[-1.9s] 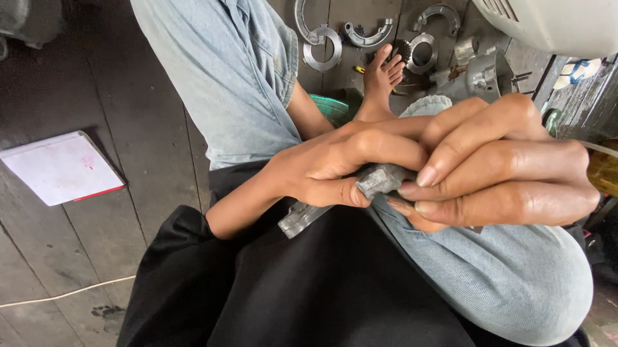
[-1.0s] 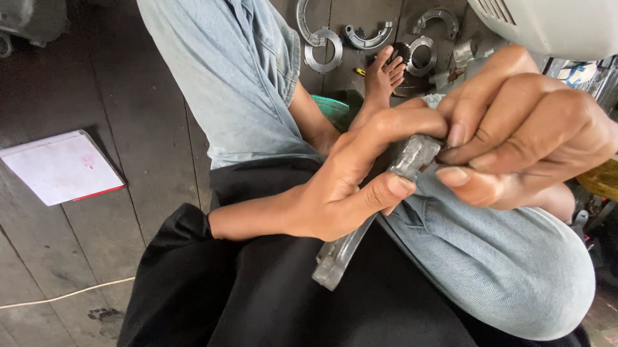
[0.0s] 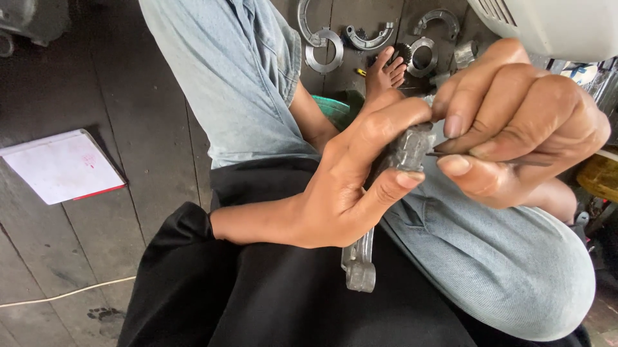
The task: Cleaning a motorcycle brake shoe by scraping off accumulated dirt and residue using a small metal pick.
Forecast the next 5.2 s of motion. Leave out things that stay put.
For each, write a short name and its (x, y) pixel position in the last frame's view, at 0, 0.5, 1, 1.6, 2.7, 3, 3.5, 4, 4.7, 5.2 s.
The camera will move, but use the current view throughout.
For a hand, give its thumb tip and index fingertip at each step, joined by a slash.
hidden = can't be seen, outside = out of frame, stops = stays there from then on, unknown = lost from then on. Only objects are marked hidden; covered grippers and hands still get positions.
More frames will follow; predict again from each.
grey curved metal brake shoe: (364, 241) (360, 242) (358, 243) (357, 242) (361, 241) (361, 241) (360, 242) (360, 242) (361, 241) (375, 132)
thin flat metal scraper blade: (454, 155) (458, 160) (457, 162) (465, 161) (472, 159) (471, 160) (466, 159) (474, 157) (485, 148) (483, 127)
left hand: (419, 171)/(432, 114) (415, 178)/(431, 118) (414, 177)/(431, 121) (412, 174)/(427, 118) (417, 174)/(431, 119) (416, 173)/(432, 114) (410, 175)/(428, 118) (407, 171)/(423, 117) (410, 165)/(423, 109) (414, 132)/(423, 70)
right hand: (439, 159)/(501, 150) (454, 179)/(474, 190) (451, 180)/(488, 171) (449, 177)/(494, 162) (450, 172)/(495, 158) (452, 173)/(499, 160) (448, 175)/(477, 179) (442, 166)/(479, 167) (445, 154)/(486, 166) (470, 137)/(525, 110)

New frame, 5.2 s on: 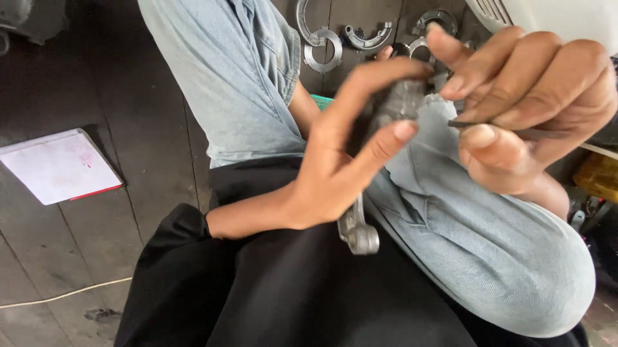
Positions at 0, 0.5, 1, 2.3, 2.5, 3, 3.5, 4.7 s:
grey curved metal brake shoe: (372, 130) (369, 130) (367, 135) (366, 137) (340, 135) (355, 138) (365, 149) (344, 198)
thin flat metal scraper blade: (478, 124) (491, 128) (484, 132) (481, 132) (484, 138) (491, 156) (492, 173) (492, 161)
left hand: (411, 130)/(419, 69) (419, 134)/(409, 74) (409, 141)/(403, 89) (399, 143)/(401, 99) (413, 150)/(408, 86) (411, 174)/(419, 114) (403, 190)/(430, 135) (393, 172)/(433, 133)
right hand: (465, 134)/(518, 107) (449, 127)/(501, 105) (445, 130)/(490, 112) (437, 133)/(478, 117) (446, 140)/(487, 117) (456, 170)/(492, 150) (438, 179)/(493, 161) (451, 174)/(496, 149)

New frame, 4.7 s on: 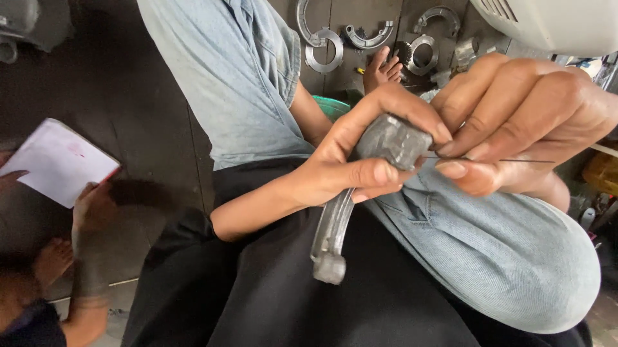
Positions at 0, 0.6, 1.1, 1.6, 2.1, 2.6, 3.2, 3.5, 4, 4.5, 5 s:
grey curved metal brake shoe: (343, 198) (351, 176) (357, 137) (377, 165) (374, 176) (357, 182) (357, 191) (353, 190) (343, 194) stops
thin flat metal scraper blade: (492, 160) (479, 144) (468, 119) (452, 131) (456, 114) (456, 130) (444, 126) (428, 126) (396, 118) (427, 116) (421, 105)
left hand: (391, 170)/(432, 131) (336, 124)/(406, 87) (315, 78)/(375, 66) (327, 107)/(388, 89) (324, 120)/(373, 105) (323, 148)/(385, 98) (368, 143)/(385, 95) (354, 145)/(373, 94) (364, 139)/(369, 89) (367, 139)/(369, 86) (370, 138)/(376, 84)
right hand: (451, 173)/(497, 148) (450, 154)/(473, 155) (449, 126)/(485, 102) (447, 138)/(500, 78) (444, 118)/(479, 99) (415, 132)/(474, 83) (398, 130)/(462, 75) (387, 130)/(424, 99) (382, 132)/(406, 109) (390, 141)/(406, 122) (384, 135)/(402, 108)

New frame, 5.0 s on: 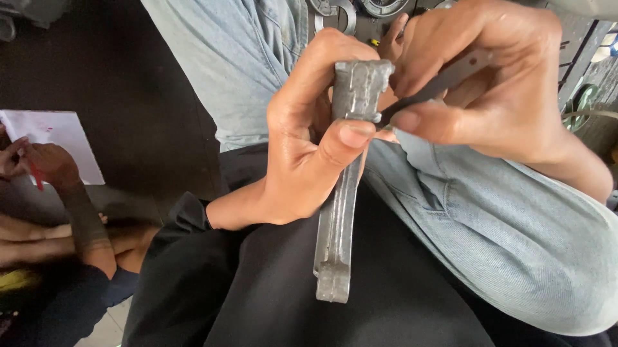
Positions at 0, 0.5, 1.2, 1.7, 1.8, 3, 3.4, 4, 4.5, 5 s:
grey curved metal brake shoe: (341, 188) (339, 181) (340, 179) (345, 185) (347, 188) (343, 173) (340, 171) (340, 171) (341, 165) (345, 162)
thin flat metal scraper blade: (439, 85) (426, 68) (435, 83) (417, 98) (434, 86) (438, 78) (413, 102) (403, 111) (425, 86) (435, 75)
left hand: (372, 125)/(384, 61) (353, 120)/(368, 65) (359, 108)/(370, 82) (369, 109)/(370, 98) (371, 114)/(380, 84) (370, 99)/(382, 68) (371, 97)/(382, 60) (380, 93)/(382, 88) (368, 94)/(386, 49) (370, 93)/(380, 31)
right hand: (395, 120)/(416, 89) (390, 84)/(403, 65) (381, 82)/(412, 74) (371, 117)/(393, 108) (388, 96)/(411, 88) (388, 78)/(416, 75) (371, 116)/(401, 105) (368, 125)/(391, 114) (371, 100)/(408, 83) (386, 77)/(413, 74)

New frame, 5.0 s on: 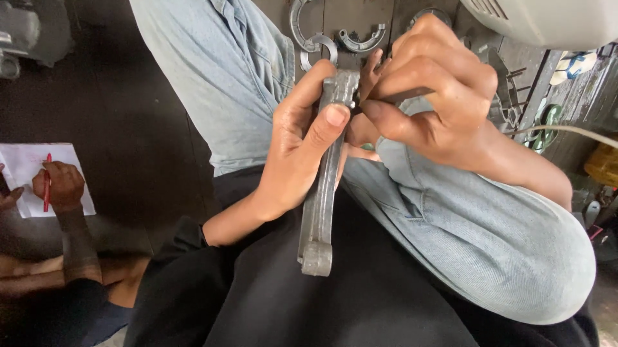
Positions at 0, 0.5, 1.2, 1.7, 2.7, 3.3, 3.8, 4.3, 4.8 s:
grey curved metal brake shoe: (326, 175) (323, 180) (326, 188) (324, 197) (326, 192) (334, 169) (330, 163) (330, 174) (323, 177)
thin flat metal scraper blade: (398, 97) (418, 84) (416, 96) (410, 100) (393, 113) (410, 87) (406, 90) (393, 102) (394, 95)
left hand: (342, 115)/(349, 64) (346, 107)/(361, 90) (348, 105)/(351, 136) (349, 112)/(355, 141) (344, 111)/(361, 122) (344, 111)/(362, 71) (353, 104)/(365, 59) (354, 109)/(363, 78) (343, 109)/(355, 77)
right hand: (358, 101)/(379, 98) (381, 81)/(400, 80) (378, 98)/(395, 93) (372, 105)/(393, 95) (353, 118)/(373, 110) (372, 85)/(388, 81) (374, 82)/(391, 77) (347, 110)/(379, 93) (361, 99)/(379, 94)

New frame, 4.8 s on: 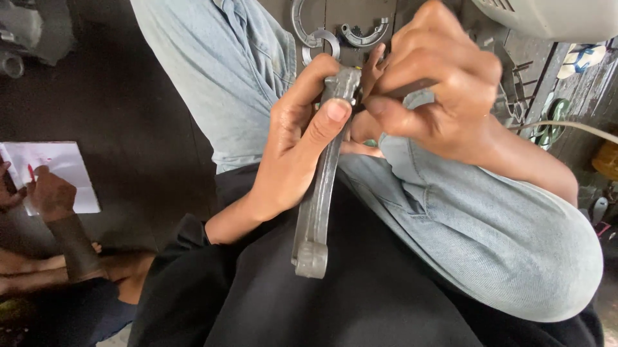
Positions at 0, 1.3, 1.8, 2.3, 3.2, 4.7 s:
grey curved metal brake shoe: (324, 175) (327, 182) (322, 160) (316, 142) (283, 191) (271, 128)
thin flat metal scraper blade: (398, 93) (367, 136) (361, 128) (349, 136) (339, 165) (350, 145)
left hand: (345, 107)/(357, 74) (347, 118)/(350, 80) (321, 137)/(335, 65) (293, 133)/(307, 52) (322, 235)/(274, 221) (220, 229)/(214, 102)
right hand: (364, 96)/(382, 92) (349, 152)/(360, 144) (341, 142)/(349, 140) (337, 146)/(369, 143) (334, 177)/(342, 173) (342, 162)/(349, 156)

